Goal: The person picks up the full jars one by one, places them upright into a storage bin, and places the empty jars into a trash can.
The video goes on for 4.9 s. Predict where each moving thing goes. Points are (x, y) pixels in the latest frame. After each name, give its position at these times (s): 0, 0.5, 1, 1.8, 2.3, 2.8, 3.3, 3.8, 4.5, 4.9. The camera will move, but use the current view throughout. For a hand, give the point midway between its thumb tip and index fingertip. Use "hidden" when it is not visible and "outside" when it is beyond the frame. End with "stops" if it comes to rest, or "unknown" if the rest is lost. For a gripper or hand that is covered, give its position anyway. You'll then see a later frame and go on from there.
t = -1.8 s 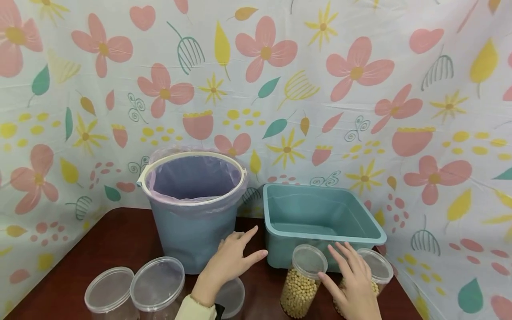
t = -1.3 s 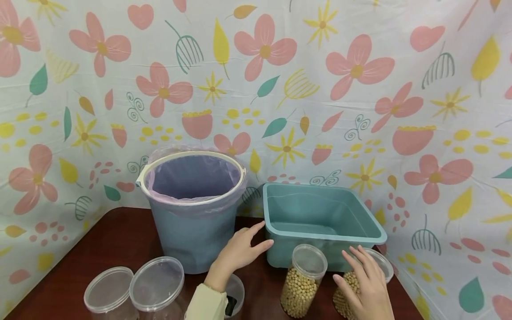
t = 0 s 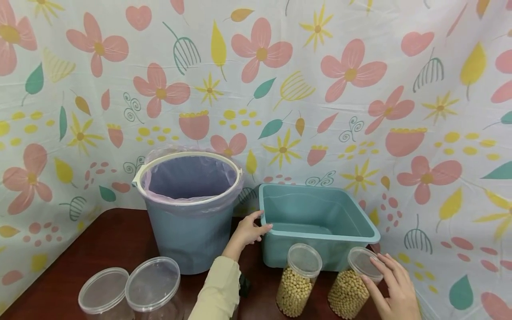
wide clear lidded jar of soybeans: (354, 284) (354, 283) (355, 282) (361, 279) (371, 263) (376, 237) (372, 212) (357, 204) (335, 218) (331, 223)
right hand: (375, 268) (380, 262) (371, 263) (386, 256) (395, 239) (404, 212) (408, 190) (388, 188) (348, 209) (341, 219)

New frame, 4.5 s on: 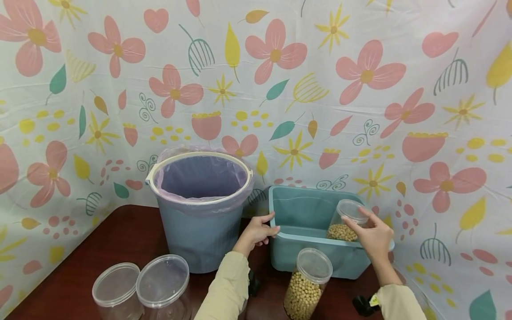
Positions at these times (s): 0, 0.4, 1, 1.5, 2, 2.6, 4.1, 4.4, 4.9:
tall clear lidded jar of soybeans: (307, 285) (307, 285) (307, 285) (307, 285) (307, 285) (307, 285) (311, 284) (315, 277) (327, 256)
right hand: (361, 214) (353, 225) (358, 226) (356, 234) (342, 245) (328, 264) (330, 264) (336, 253) (351, 229)

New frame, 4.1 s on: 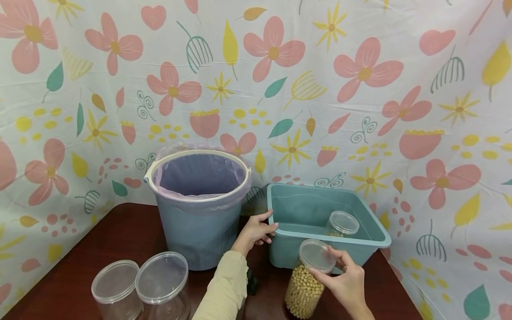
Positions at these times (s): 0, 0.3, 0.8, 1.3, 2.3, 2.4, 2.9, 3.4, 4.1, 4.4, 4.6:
tall clear lidded jar of soybeans: (309, 280) (313, 273) (325, 252) (328, 228) (318, 199) (315, 200) (303, 212) (300, 219) stops
right hand: (328, 260) (334, 250) (348, 226) (355, 197) (343, 179) (338, 181) (318, 198) (310, 215) (307, 220) (307, 215) (307, 216)

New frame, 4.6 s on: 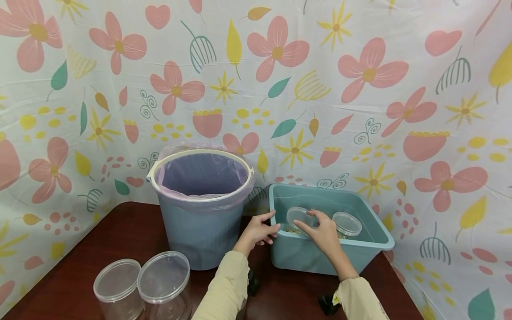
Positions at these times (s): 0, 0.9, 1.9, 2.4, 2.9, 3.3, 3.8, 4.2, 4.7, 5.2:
left hand: (287, 217) (286, 220) (282, 233) (277, 238) (266, 249) (254, 257) (240, 268) (232, 277) (220, 278) (209, 272)
right hand: (309, 217) (310, 214) (297, 209) (284, 206) (276, 195) (271, 187) (260, 176) (250, 180) stops

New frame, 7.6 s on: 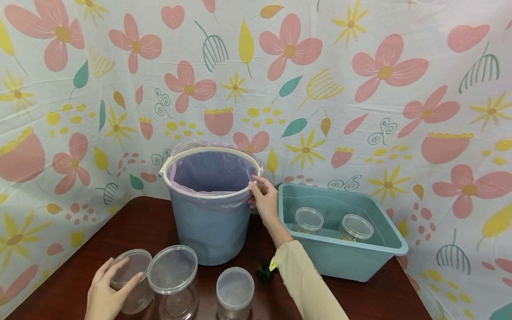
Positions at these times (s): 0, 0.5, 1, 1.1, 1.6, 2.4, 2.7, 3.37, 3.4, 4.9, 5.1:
short empty clear lidded jar: (132, 281) (133, 280) (133, 275) (133, 272) (130, 257) (126, 207) (127, 185) (148, 144) (150, 143) (200, 181) (204, 186)
left hand: (144, 267) (145, 269) (147, 261) (146, 258) (141, 242) (134, 192) (135, 169) (149, 134) (150, 134) (211, 180) (212, 185)

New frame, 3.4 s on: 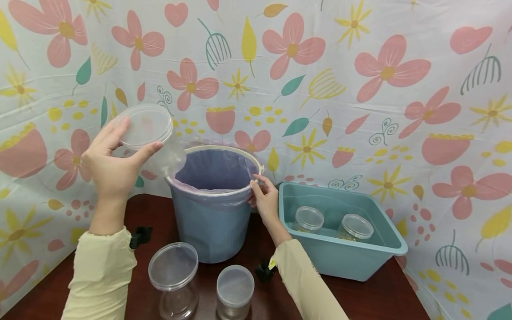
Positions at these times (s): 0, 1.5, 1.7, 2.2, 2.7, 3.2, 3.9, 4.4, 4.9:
short empty clear lidded jar: (154, 140) (202, 179) (206, 184) hidden hidden hidden hidden hidden hidden
left hand: (154, 131) (212, 178) (213, 183) (211, 185) (206, 196) (200, 219) (199, 247) (197, 257) (197, 265)

